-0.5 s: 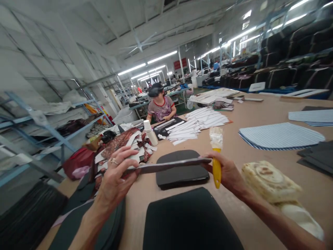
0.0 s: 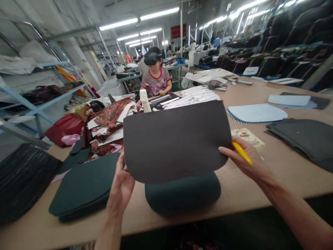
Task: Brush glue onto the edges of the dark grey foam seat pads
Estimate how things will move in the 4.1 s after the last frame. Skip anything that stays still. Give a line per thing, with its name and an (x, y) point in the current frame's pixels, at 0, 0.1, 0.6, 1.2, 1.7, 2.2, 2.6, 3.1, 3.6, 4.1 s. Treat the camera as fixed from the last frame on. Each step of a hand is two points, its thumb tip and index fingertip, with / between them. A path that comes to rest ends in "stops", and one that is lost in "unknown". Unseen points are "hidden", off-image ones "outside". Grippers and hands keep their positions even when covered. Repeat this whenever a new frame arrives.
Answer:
yellow-handled glue brush: (238, 148) (234, 157) (225, 172) (221, 174) (220, 174) (218, 173) (219, 173) (217, 174) (214, 178) (213, 179)
dark grey foam seat pad: (176, 142) (176, 152) (177, 177) (178, 179) (178, 179) (177, 178) (176, 177) (177, 178) stops
left hand: (123, 169)/(126, 152) (137, 175)/(127, 158) (148, 190)/(129, 176) (152, 189)/(135, 175) (152, 189)/(136, 175) unknown
right hand: (220, 148)/(220, 141) (216, 158)/(216, 151) (210, 176)/(214, 161) (209, 178)/(211, 163) (209, 179)/(211, 165) (209, 179)/(208, 165) (210, 179)/(210, 164) (211, 180)/(209, 165) (211, 184)/(205, 175) (205, 185)/(205, 175)

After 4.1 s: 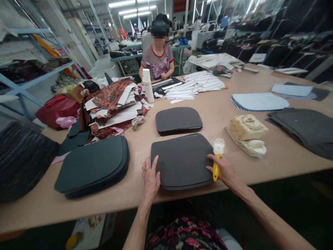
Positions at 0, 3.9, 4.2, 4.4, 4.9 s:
yellow-handled glue brush: (217, 160) hidden hidden (166, 140) (165, 142)
dark grey foam seat pad: (183, 160) (164, 149) (161, 151) (162, 154) (161, 155)
left hand: (157, 172)/(157, 158) (153, 159)/(155, 158) stops

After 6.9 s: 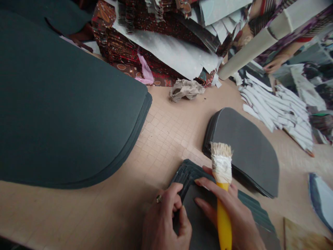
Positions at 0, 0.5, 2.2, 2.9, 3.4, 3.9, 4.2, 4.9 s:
yellow-handled glue brush: (223, 194) (222, 197) outside outside outside outside outside outside
dark grey foam seat pad: (208, 229) (209, 237) outside outside outside stops
left hand: (173, 209)/(181, 188) (173, 217)/(184, 192) (183, 223)/(217, 211) (249, 244)/(271, 225) (239, 242)/(242, 206) (201, 221)/(211, 198) (186, 245)/(182, 212) outside/(267, 234)
right hand: (202, 200)/(199, 184) (204, 199)/(200, 186) outside outside outside outside outside outside

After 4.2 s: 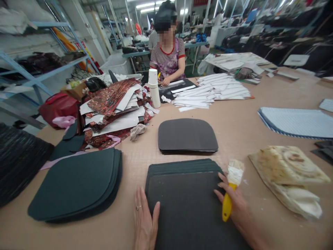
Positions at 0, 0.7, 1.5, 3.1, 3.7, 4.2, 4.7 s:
yellow-handled glue brush: (231, 189) (215, 185) (216, 179) hidden (242, 218) (256, 220) (269, 221)
dark green fabric panel: (74, 183) (74, 183) (74, 183) hidden (180, 217) (188, 222) (198, 228)
left hand: (153, 203)/(140, 189) (182, 190)/(183, 175) (199, 188)/(196, 172) (71, 238)/(72, 224) (133, 237)/(127, 213) unknown
right hand: (218, 193)/(218, 186) (207, 189)/(204, 183) (212, 183)/(206, 176) unknown

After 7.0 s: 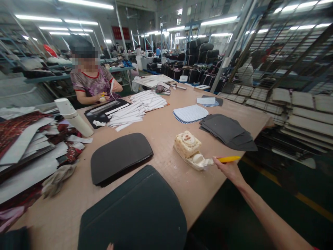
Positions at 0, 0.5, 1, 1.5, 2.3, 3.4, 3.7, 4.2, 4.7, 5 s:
yellow-handled glue brush: (220, 160) (219, 165) (192, 160) (161, 155) (91, 169) (95, 146) (98, 139) (116, 132) (142, 126) (125, 130)
right hand: (214, 158)/(214, 161) (215, 165)/(212, 162) unknown

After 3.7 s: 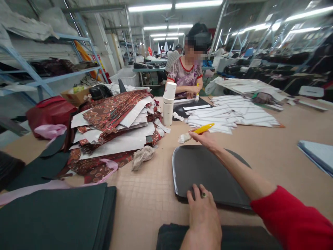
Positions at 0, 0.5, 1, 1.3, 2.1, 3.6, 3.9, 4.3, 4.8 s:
yellow-handled glue brush: (196, 133) (218, 135) (268, 145) (229, 136) (277, 158) (212, 199) (257, 206) outside outside
left hand: (215, 210)/(210, 193) (215, 210)/(210, 192) (209, 208)/(209, 190) (207, 209)/(208, 191) (204, 206)/(208, 190) (177, 183)/(184, 169) (175, 185)/(185, 169) (196, 188)/(204, 173) (225, 195)/(230, 179)
right hand: (190, 133)/(190, 134) (212, 135)/(214, 137) (258, 141)/(255, 144) (224, 135)/(222, 138) (269, 155)/(264, 157) (201, 198)/(199, 196) (243, 201)/(240, 203) outside outside/(329, 211)

